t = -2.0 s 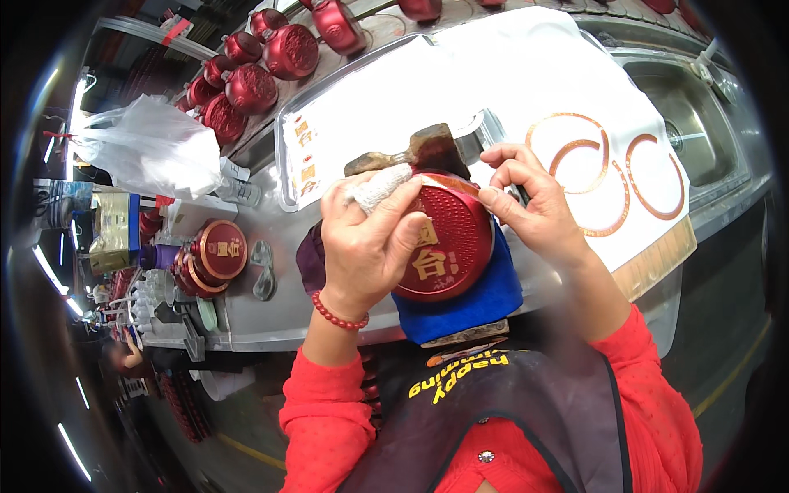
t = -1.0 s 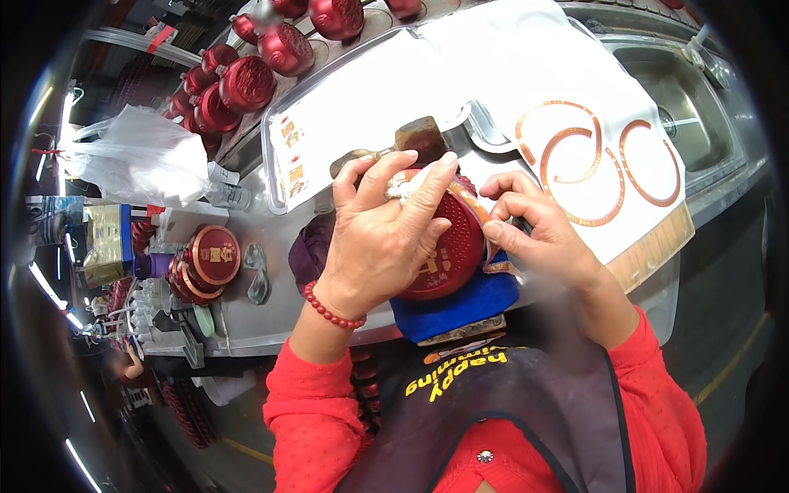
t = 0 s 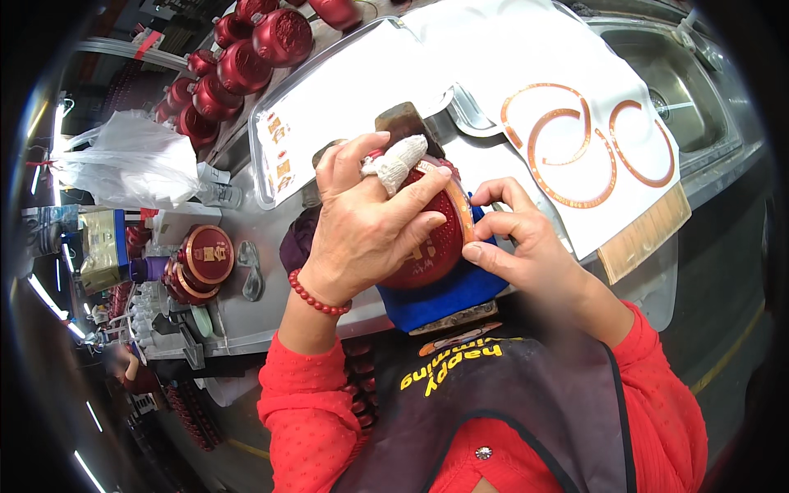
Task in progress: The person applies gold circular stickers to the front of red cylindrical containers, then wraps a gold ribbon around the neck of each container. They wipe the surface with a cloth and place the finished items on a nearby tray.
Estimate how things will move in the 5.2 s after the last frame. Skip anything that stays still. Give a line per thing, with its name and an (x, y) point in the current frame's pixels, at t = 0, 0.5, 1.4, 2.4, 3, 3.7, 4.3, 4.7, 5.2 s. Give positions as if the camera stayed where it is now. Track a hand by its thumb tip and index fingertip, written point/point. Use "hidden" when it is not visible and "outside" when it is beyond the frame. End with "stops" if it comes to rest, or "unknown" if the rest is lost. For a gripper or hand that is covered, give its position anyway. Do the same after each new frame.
round red bottle: (422, 234) (422, 234) (422, 234) (422, 234) (422, 234) (401, 218) (402, 219) (402, 217) (407, 212)
gold ring sticker: (454, 191) (406, 161) (399, 159) (396, 155) (392, 152) stops
left hand: (435, 216)/(444, 173) (482, 295)/(470, 266) (478, 266)/(448, 259) (401, 289)/(402, 285) (386, 278)/(380, 280) (431, 270)/(347, 234) (426, 276)/(347, 230) (422, 277)/(350, 230) (423, 273)/(354, 228)
right hand: (467, 259)/(474, 246) (504, 249)/(486, 227) (488, 256)/(464, 213) (497, 265)/(457, 244) (491, 280)/(446, 267) (453, 263)/(482, 164) (454, 261)/(477, 159) (460, 257)/(476, 159) (464, 252)/(483, 159)

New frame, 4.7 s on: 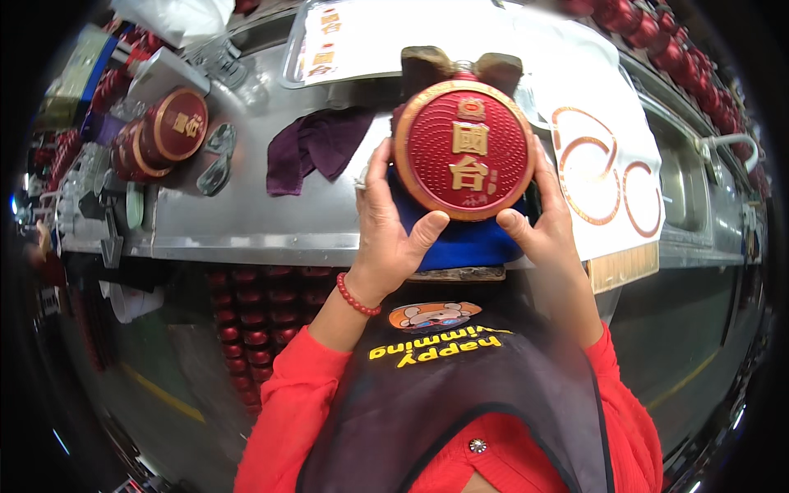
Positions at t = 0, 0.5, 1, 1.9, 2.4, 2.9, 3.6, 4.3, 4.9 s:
round red bottle: (464, 148) (468, 147) (477, 147) (480, 171) (467, 148) (464, 147) (465, 147) (461, 167) (466, 147)
green squeegee: hidden hidden hidden hidden (503, 208) (560, 137) (513, 208) (379, 98) (531, 198)
left hand: (450, 218)/(384, 142) (453, 214)/(390, 142) (494, 297)/(475, 225) (506, 165)/(511, 99) (449, 201)/(376, 122) (436, 203)/(371, 127) (475, 218)/(377, 128) (387, 192)/(383, 136) (428, 194)/(391, 127)
right hand: (488, 214)/(531, 138) (495, 211)/(532, 142) (500, 209)/(534, 142) (483, 225)/(525, 146) (500, 218)/(513, 189) (559, 130)/(567, 113) (507, 212)/(523, 195) (396, 104)/(402, 92) (528, 189)/(539, 176)

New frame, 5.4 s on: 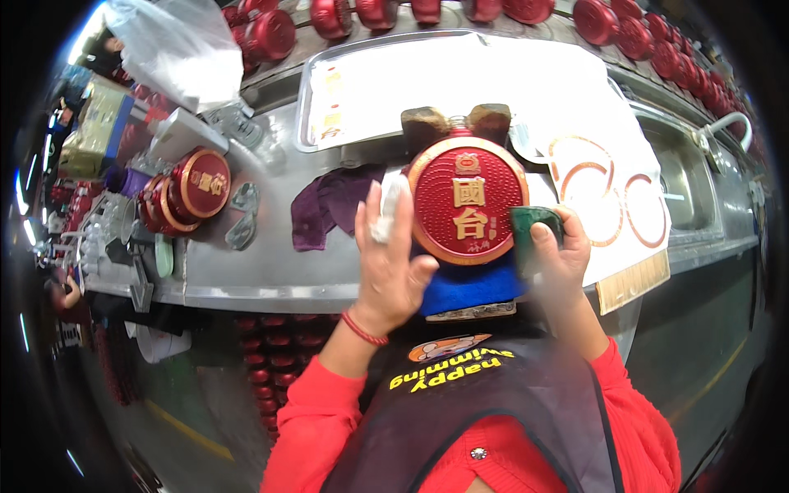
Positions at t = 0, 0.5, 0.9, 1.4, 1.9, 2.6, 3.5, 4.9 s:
green squeegee: (534, 234) (552, 224) (533, 224) (532, 227) (558, 231) (546, 233) (550, 242) (595, 168)
purple cloth: (328, 205) (340, 177) (420, 145) (453, 232) (462, 203) (475, 152) (472, 212) (322, 219)
left hand: (434, 262)/(399, 192) (342, 176)/(337, 163) (407, 182)/(410, 157) (454, 280)/(478, 260) (514, 175)/(512, 177) (474, 186)/(484, 178) (468, 250)/(478, 242) (399, 144)/(426, 154)
right hand: (533, 226)/(537, 214) (554, 225)/(554, 212) (535, 213)/(534, 207) (537, 214)/(535, 202) (563, 220)/(562, 214) (547, 225)/(548, 216) (555, 230)/(556, 220) (598, 170)/(580, 138)

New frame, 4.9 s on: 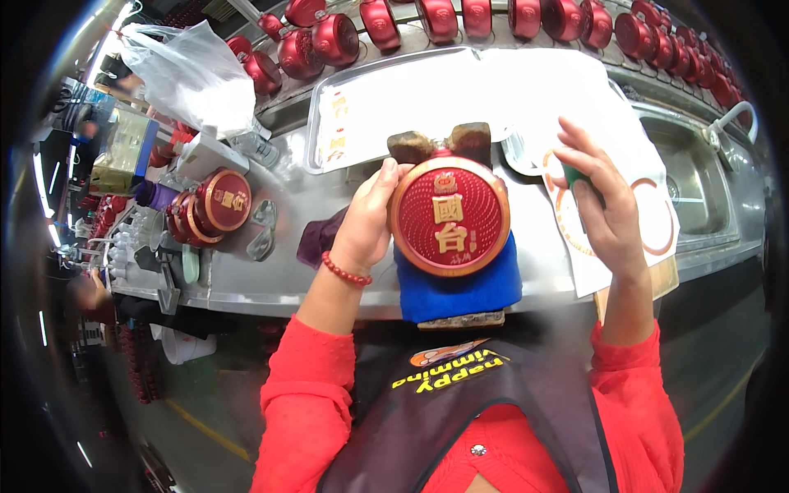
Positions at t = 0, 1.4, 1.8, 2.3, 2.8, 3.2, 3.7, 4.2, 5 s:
round red bottle: (450, 216) (275, 147) (284, 132) stops
round red bottle: hidden hidden (608, 61) (457, 236) (456, 215) (459, 219) (454, 219) stops
gold ring sticker: (449, 163) (274, 117) (286, 112) (287, 106) stops
green squeegee: (577, 176) hidden hidden (518, 182) hidden hidden hidden hidden hidden
left hand: (389, 166)/(418, 173) (256, 120)/(250, 120) (274, 101)/(265, 103) (427, 206)/(429, 180) (425, 200)/(419, 178) (436, 213)/(425, 185) (431, 213)/(424, 182) (422, 209)/(419, 180) (415, 199)/(410, 176)

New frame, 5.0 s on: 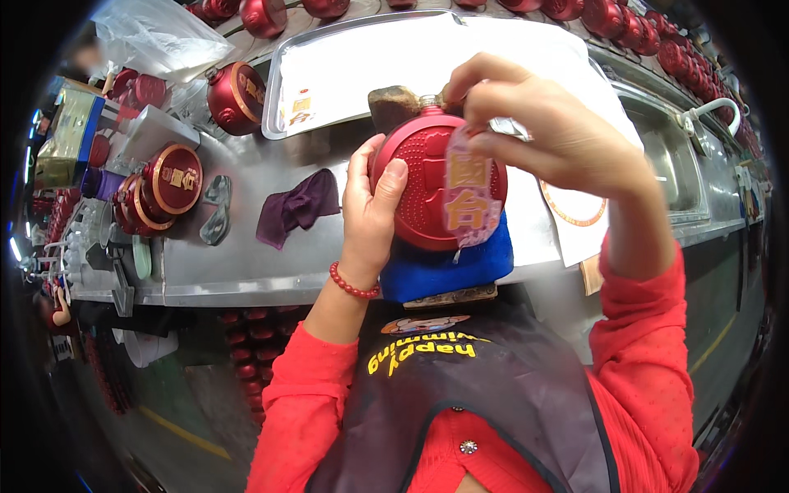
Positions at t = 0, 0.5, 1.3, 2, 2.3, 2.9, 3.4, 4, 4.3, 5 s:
gold character logo decal: (469, 191) (446, 188) (446, 188) (445, 186) (444, 186) (441, 187) (443, 186) (441, 181) stops
left hand: (398, 162)/(386, 138) (454, 214)/(369, 148) (444, 208)/(368, 147) (448, 210)/(369, 149) (442, 204)/(367, 145) (409, 138)/(397, 126) (421, 147)/(398, 126) (438, 207)/(371, 141) (438, 205)/(372, 139) (459, 249)/(461, 192)
right hand: (478, 140)/(487, 126) (447, 151)/(456, 136) (441, 152)/(444, 137) (443, 149)/(453, 135) (474, 127)/(475, 98) (444, 156)/(468, 122) (450, 149)/(467, 121) (460, 205)/(490, 127) (460, 208)/(491, 126) (509, 260)/(511, 249)

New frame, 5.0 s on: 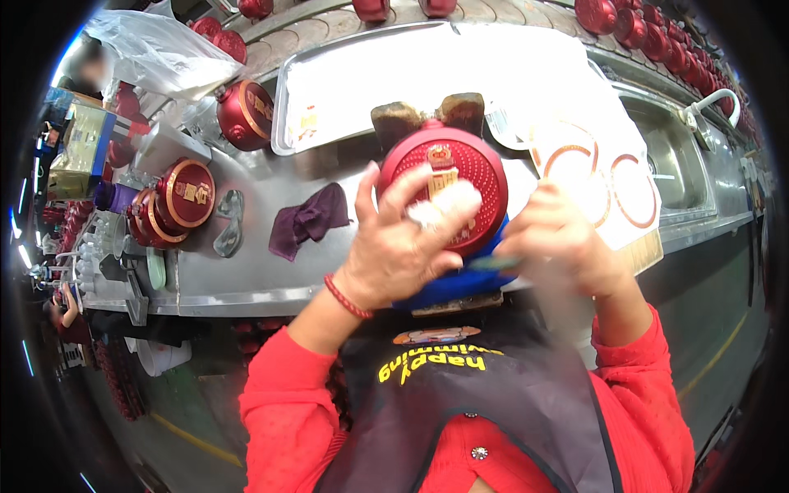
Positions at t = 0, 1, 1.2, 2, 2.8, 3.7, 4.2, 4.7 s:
round red bottle: (444, 185) (444, 185) (444, 185) (432, 191) (432, 194) (427, 195) (428, 203) (458, 187)
green squeegee: (493, 263) (450, 141) (456, 257) hidden hidden hidden hidden hidden
gold ring sticker: (565, 122) (565, 122) (565, 122) (565, 122) (538, 130) (546, 122) (538, 74) (577, 83)
left hand: (463, 257)/(464, 202) (432, 254)/(427, 212) (411, 262)/(374, 221) (384, 257)/(349, 215) (387, 258)/(353, 219) (383, 256)/(353, 219) (388, 258)/(359, 224) (397, 181)/(385, 131)
right hand: (511, 266)/(512, 255) (466, 166)/(463, 156) (462, 243)/(463, 231) (624, 158)/(607, 142) (540, 128)/(538, 127) (550, 123)/(545, 114) (535, 71)/(541, 71) (568, 85)/(573, 86)

